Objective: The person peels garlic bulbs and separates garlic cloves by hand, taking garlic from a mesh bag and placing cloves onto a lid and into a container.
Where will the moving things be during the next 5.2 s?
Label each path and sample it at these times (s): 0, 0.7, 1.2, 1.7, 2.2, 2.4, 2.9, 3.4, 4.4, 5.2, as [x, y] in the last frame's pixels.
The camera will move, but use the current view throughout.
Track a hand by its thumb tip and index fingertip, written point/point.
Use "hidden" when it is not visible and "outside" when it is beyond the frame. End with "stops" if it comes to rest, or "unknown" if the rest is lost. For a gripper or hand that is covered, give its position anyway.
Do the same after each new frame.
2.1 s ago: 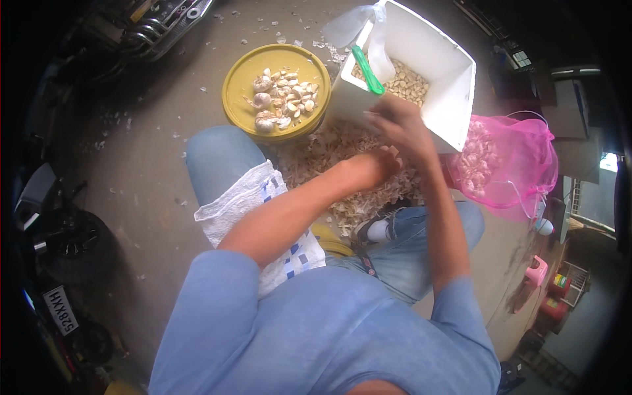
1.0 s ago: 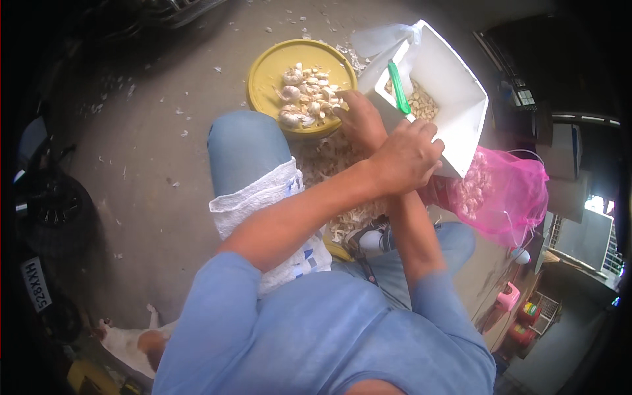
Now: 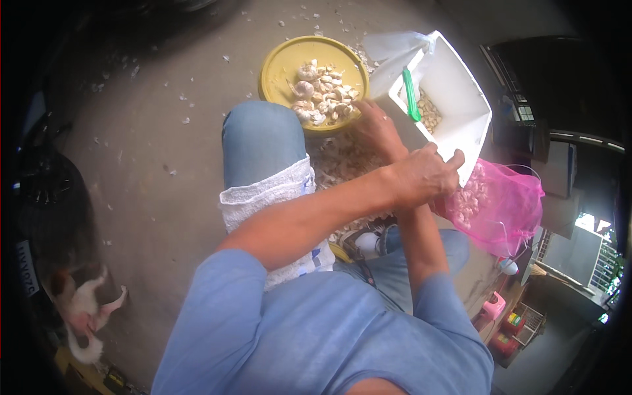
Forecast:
garlic bulb with a dry stem: [302, 89] [302, 89] [345, 107] [389, 130] [429, 155] [425, 156] [415, 150] [405, 150] hidden [411, 153]
left hand: [438, 181]/[437, 176] [435, 174]/[432, 169] [431, 169]/[430, 163] [430, 122]/[427, 116] [411, 157]/[409, 154] [422, 157]/[418, 150] [414, 162]/[422, 141] [404, 162]/[415, 145] [383, 178]/[383, 167] [425, 142]/[422, 143]
right hand: [354, 122]/[353, 106] [337, 88]/[342, 86] [301, 93]/[308, 86] [425, 122]/[422, 106] [420, 158]/[419, 145] [426, 159]/[422, 145] [430, 152]/[420, 150] [420, 149]/[409, 143] [380, 168]/[370, 162] [425, 162]/[423, 147]

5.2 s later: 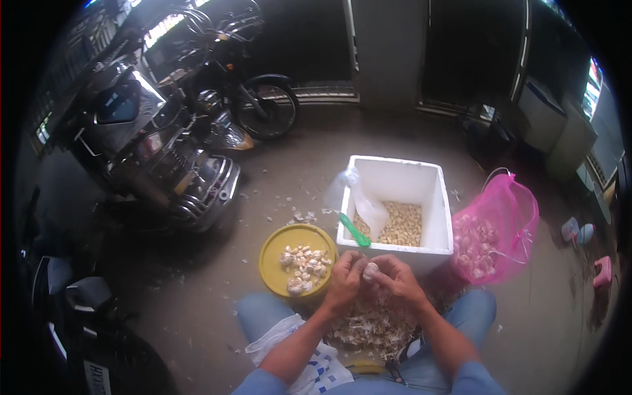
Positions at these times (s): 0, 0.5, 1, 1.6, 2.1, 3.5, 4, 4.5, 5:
garlic bulb with a dry stem: [370, 271] [368, 266] [365, 284] [368, 279] [366, 277] [385, 261] [485, 321] outside hidden
left hand: [365, 259]/[366, 261] [363, 246]/[366, 252] [355, 253]/[360, 260] [364, 258]/[367, 263] [355, 245]/[359, 252] [392, 260]/[391, 254] [491, 326]/[496, 306] unknown
right hand: [371, 273]/[368, 262] [365, 266]/[367, 262] [363, 279]/[363, 284] [368, 273]/[368, 279] [370, 278]/[367, 280] [394, 255]/[391, 255] [496, 332]/[498, 326] unknown

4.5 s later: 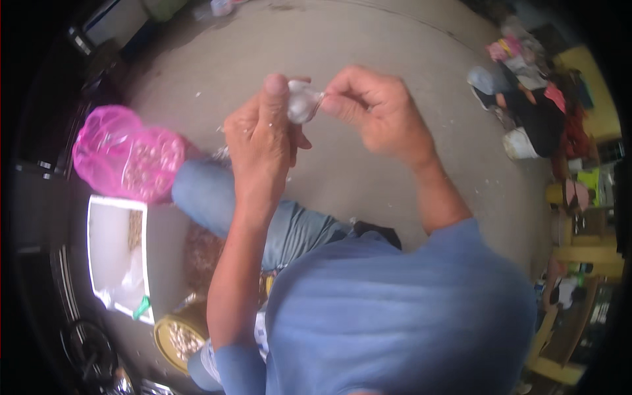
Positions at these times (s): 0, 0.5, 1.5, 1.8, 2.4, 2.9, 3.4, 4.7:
garlic bulb with a dry stem: [300, 102] [345, 92] [168, 286] [175, 292] [178, 291] [173, 299] [172, 289] [173, 287]
left hand: [279, 70]/[310, 87] [327, 70]/[351, 82] [162, 298]/[171, 286] [165, 286]/[170, 284] [159, 286]/[172, 283] [155, 291]/[162, 292] [157, 286]/[169, 284] [155, 294]/[165, 283]
right hand: [327, 103]/[332, 102] [363, 100]/[367, 110] [163, 281]/[171, 279] [170, 295]/[179, 295] [177, 288]/[182, 282] [202, 287]/[201, 285] [172, 291]/[183, 288] [172, 282]/[163, 278]

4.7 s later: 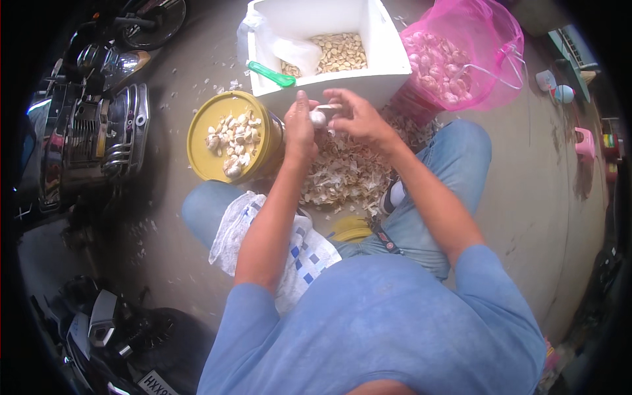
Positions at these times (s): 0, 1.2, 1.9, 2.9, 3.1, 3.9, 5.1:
garlic bulb with a dry stem: [318, 118] [320, 109] [326, 110] [340, 103] [333, 110] [320, 112] hidden
left hand: [297, 92]/[316, 104] [304, 96]/[318, 99] [314, 96]/[323, 109] [326, 93]/[336, 104] [322, 97]/[326, 111] [328, 94]/[325, 108] [328, 96]/[328, 109]
right hand: [330, 118]/[326, 102] [333, 104]/[335, 112] [335, 108]/[333, 116] [336, 99]/[333, 99] [330, 105]/[329, 103] [329, 121]/[334, 126] [322, 121]/[326, 132]

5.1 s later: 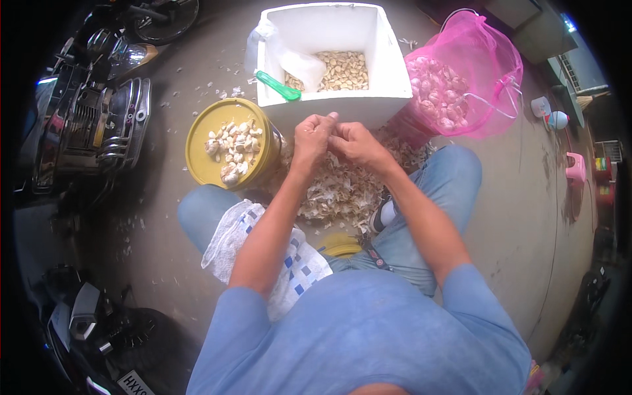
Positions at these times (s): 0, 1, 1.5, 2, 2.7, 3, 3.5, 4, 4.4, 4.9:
garlic bulb with a dry stem: hidden [324, 134] [322, 131] [325, 138] [339, 137] [337, 128] [332, 134] [328, 142] [322, 140] [330, 131]
left hand: [333, 113]/[332, 125] [325, 119]/[325, 127] [321, 112]/[325, 123] [326, 124]/[329, 130] [337, 119]/[342, 127] [335, 113]/[336, 126] [326, 125]/[332, 133] [322, 111]/[340, 123] [317, 119]/[323, 127] [322, 111]/[334, 128]
right hand: [325, 136]/[328, 147] [322, 137]/[329, 146] [333, 136]/[337, 145] [325, 156]/[332, 157] [350, 137]/[357, 132] [343, 124]/[349, 125] [332, 140]/[332, 142] [339, 132]/[341, 139] [325, 144]/[329, 149] [335, 129]/[338, 138]

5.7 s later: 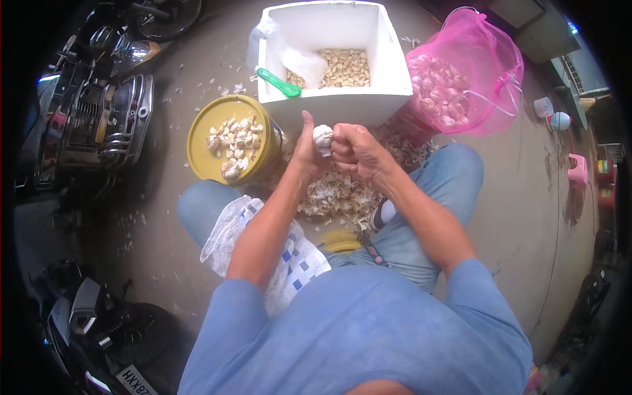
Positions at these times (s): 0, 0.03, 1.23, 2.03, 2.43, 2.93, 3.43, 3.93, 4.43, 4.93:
garlic bulb with a dry stem: [323, 137] [324, 135] hidden [322, 137] [329, 136] [337, 119] [336, 116] [336, 122] stops
left hand: [304, 109]/[340, 124] [303, 110]/[339, 124] [327, 122]/[329, 127] [323, 120]/[323, 116] [327, 117]/[330, 117] [324, 111]/[332, 120] [321, 110]/[327, 111] [320, 116]/[326, 126] [329, 108]/[336, 115] [332, 106]/[340, 117]
right hand: [336, 130]/[342, 139] [338, 126]/[343, 136] [323, 145]/[327, 149] [328, 151]/[331, 147] [339, 140]/[342, 142] [352, 116]/[354, 123] [351, 115]/[351, 122] [351, 120]/[355, 129] [339, 119]/[342, 136] [335, 125]/[335, 116]

